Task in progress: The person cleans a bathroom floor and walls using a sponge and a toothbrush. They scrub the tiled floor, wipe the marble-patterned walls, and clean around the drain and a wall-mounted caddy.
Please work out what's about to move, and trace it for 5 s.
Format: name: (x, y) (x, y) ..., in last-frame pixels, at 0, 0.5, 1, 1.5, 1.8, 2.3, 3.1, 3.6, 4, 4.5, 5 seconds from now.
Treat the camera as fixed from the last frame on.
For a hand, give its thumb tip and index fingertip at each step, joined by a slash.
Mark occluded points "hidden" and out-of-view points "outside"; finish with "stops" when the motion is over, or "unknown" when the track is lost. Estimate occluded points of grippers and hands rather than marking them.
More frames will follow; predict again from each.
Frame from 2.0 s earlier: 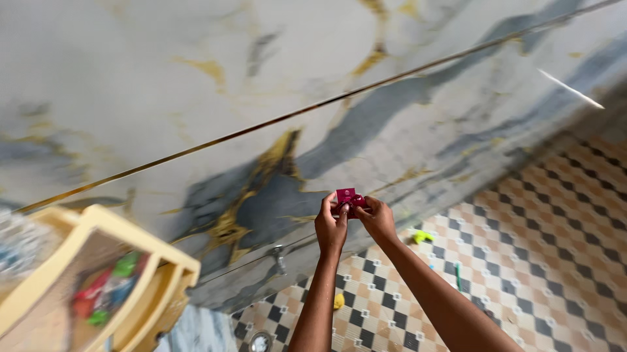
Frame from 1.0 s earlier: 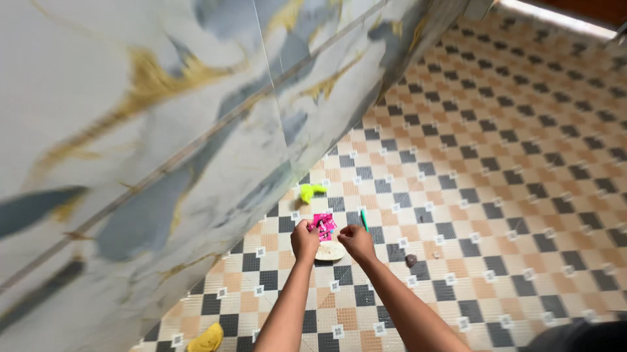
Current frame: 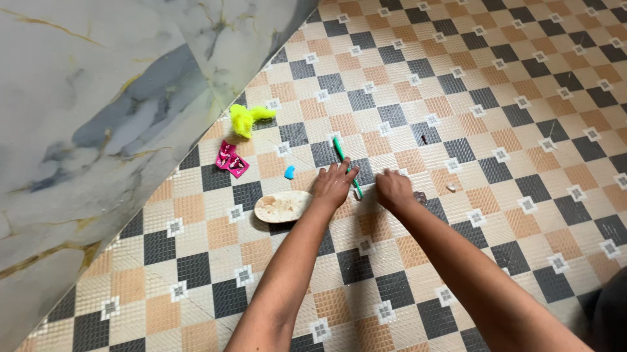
green toothbrush: (347, 167) (342, 174) (321, 197) stops
dark brown lump: (419, 198) (420, 203) (421, 204) (458, 194) (464, 189) (461, 189) (455, 190) (412, 211) (356, 237) (225, 299) hidden
small dark hair clip: (357, 195) (357, 195) hidden hidden hidden (349, 191) (350, 190) (345, 189) (322, 196) (179, 255) hidden
small white soap scrap: (451, 188) (451, 188) (451, 188) hidden hidden hidden (461, 184) (412, 205) (348, 232) (190, 299) hidden
left hand: (346, 178)/(356, 168) (347, 177)/(354, 166) (343, 177)/(339, 171) (381, 187)/(382, 179) (348, 177)/(352, 172) (349, 199)/(346, 186) (348, 199)/(346, 185) (345, 197)/(341, 186) (322, 204)/(316, 198) (191, 254)/(181, 253) unknown
right hand: (380, 184)/(383, 186) (421, 197)/(421, 180) (424, 198)/(420, 188) (451, 188)/(458, 185) (452, 191)/(463, 179) (453, 193)/(455, 183) (444, 193)/(451, 177) (443, 187)/(445, 181) (404, 171)/(409, 181) (222, 231)/(225, 220) unknown

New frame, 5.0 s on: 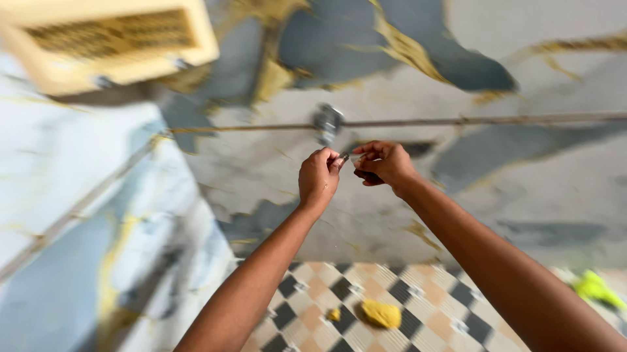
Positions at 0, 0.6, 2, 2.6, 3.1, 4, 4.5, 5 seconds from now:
green toothbrush: (583, 329) (583, 329) (583, 329) (583, 329) (583, 329) (583, 329) (583, 329) (580, 303)
neon yellow mesh scrubber: (596, 289) (596, 289) (596, 289) (596, 289) (596, 289) (596, 289) (563, 258) (562, 277)
dark brown lump: (366, 175) (160, 60) (156, 60) (151, 49) stops
small dark hair clip: (344, 159) (133, 45) hidden (139, 69) hidden hidden hidden hidden
left hand: (341, 159)/(336, 161) (136, 55)/(145, 47) (163, 81)/(176, 72) (241, 98)/(242, 96) (458, 217)/(463, 208) (539, 283)/(553, 276) (528, 277)/(530, 268) (535, 302)/(530, 278)
right hand: (359, 163)/(357, 155) (172, 49)/(176, 44) (200, 65)/(196, 62) (290, 113)/(292, 113) (480, 250)/(481, 247) (552, 318)/(553, 308) (549, 322)/(549, 313) (552, 323)/(551, 311)

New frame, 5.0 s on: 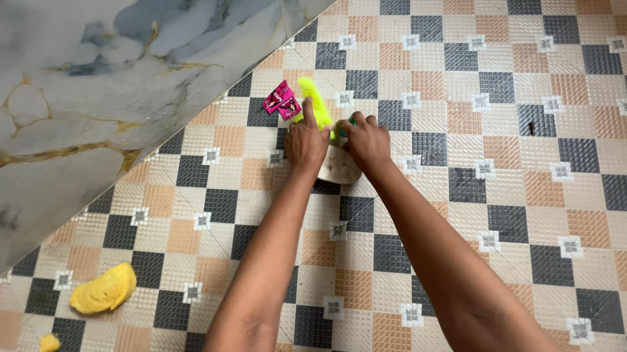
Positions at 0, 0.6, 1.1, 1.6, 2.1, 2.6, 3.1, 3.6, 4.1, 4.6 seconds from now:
green toothbrush: (351, 125) (373, 186) (383, 207) (383, 207) (385, 214) (382, 237) outside hidden hidden hidden
neon yellow mesh scrubber: (312, 105) (300, 155) (292, 163) (293, 171) (302, 186) (309, 201) hidden hidden hidden hidden
cream oval scrub brush: (336, 165) (339, 178) (336, 186) (335, 187) (334, 191) (343, 191) (171, 205) hidden hidden hidden
small blue soap piece: (342, 132) (352, 144) (355, 147) (364, 162) (373, 177) (382, 192) (257, 177) hidden hidden hidden
left hand: (325, 131)/(306, 104) (326, 158)/(312, 148) (323, 162)/(309, 153) (323, 163)/(308, 154) (313, 175)/(307, 172) (341, 222)/(325, 184) (173, 258)/(107, 200) unknown
right hand: (349, 144)/(343, 129) (358, 143)/(355, 130) (360, 144)/(358, 137) (372, 154)/(368, 146) (369, 189)/(381, 182) (367, 181)/(369, 185) (239, 164)/(242, 173) unknown

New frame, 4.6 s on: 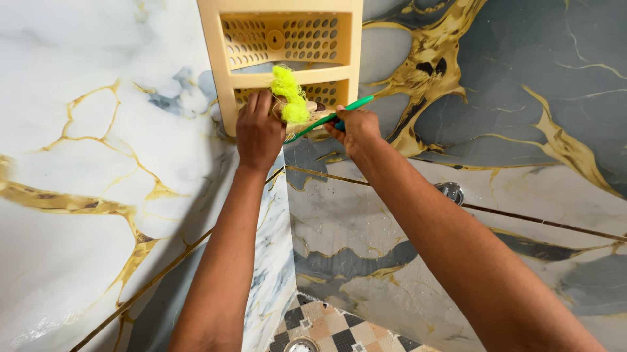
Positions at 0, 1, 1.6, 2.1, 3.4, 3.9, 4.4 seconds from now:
green toothbrush: (328, 118) (323, 67) hidden hidden hidden hidden hidden
neon yellow mesh scrubber: (289, 95) (313, 47) (295, 47) (295, 47) hidden hidden hidden
small blue soap piece: (339, 124) (337, 75) (348, 71) (352, 61) hidden hidden hidden
large yellow sponge: outside outside outside outside outside outside (460, 351)
left hand: (279, 110)/(279, 105) (314, 54)/(307, 54) (286, 58)/(292, 61) (350, 69)/(364, 57) (507, 333)/(509, 332) outside outside/(459, 343)
right hand: (339, 105)/(338, 113) (340, 54)/(333, 61) (372, 46)/(347, 62) (403, 22)/(348, 51) (529, 348)/outside outside outside

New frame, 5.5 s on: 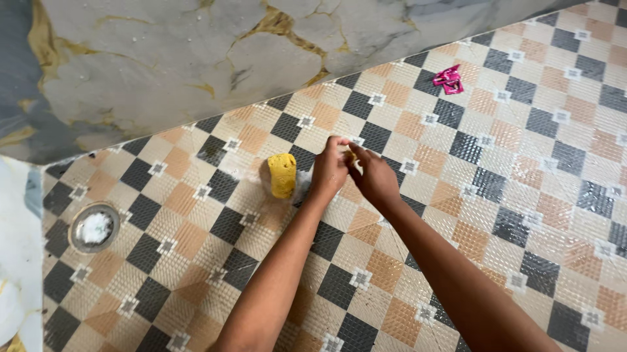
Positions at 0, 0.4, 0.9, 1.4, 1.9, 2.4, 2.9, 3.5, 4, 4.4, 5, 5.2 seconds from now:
large yellow sponge: (281, 175) (279, 165) (294, 167) (284, 167) (222, 158) (248, 140) (238, 133) (125, 195) (112, 200) (116, 196) (85, 225) (84, 227)
small yellow sponge piece: (351, 155) (404, 149) (402, 155) (402, 155) (402, 155) (402, 155) (402, 155) (402, 155) hidden hidden hidden hidden
left hand: (349, 159)/(347, 144) (292, 171)/(281, 150) (292, 174)/(298, 168) (290, 173)/(288, 161) (242, 171)/(242, 155) (262, 151)/(267, 141) (253, 151)/(256, 135) (148, 209)/(149, 192) (139, 218)/(139, 196) (142, 215)/(147, 198) (117, 235)/(119, 220) (118, 230)/(116, 219)
right hand: (345, 165)/(349, 142) (379, 180)/(390, 146) (372, 220)/(371, 172) (364, 220)/(365, 175) (322, 208)/(322, 164) (280, 195)/(274, 156) (265, 190)/(256, 153) (203, 210)/(186, 176) (185, 221)/(167, 187) (177, 225)/(160, 186) (174, 234)/(155, 191) (175, 232)/(154, 193)

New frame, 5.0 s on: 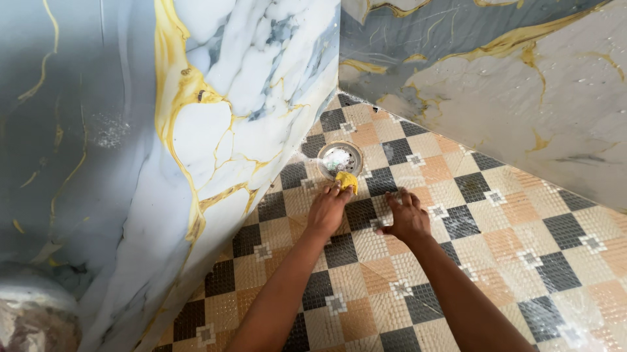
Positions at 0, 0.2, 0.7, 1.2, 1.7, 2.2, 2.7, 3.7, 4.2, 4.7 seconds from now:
large yellow sponge: (346, 183) (345, 184) (350, 186) (328, 166) (327, 163) (340, 170) (349, 173) (394, 222) stops
left hand: (341, 200)/(349, 190) (346, 198)/(349, 188) (350, 189)/(342, 190) (335, 174)/(330, 173) (327, 178)/(331, 168) (334, 187)/(338, 174) (338, 190)/(350, 176) outside outside outside
right hand: (377, 235)/(389, 192) (378, 234)/(388, 194) (375, 238)/(385, 192) (373, 238)/(383, 192) (372, 238)/(382, 192) (372, 238)/(383, 193) (376, 242)/(385, 196) outside outside outside

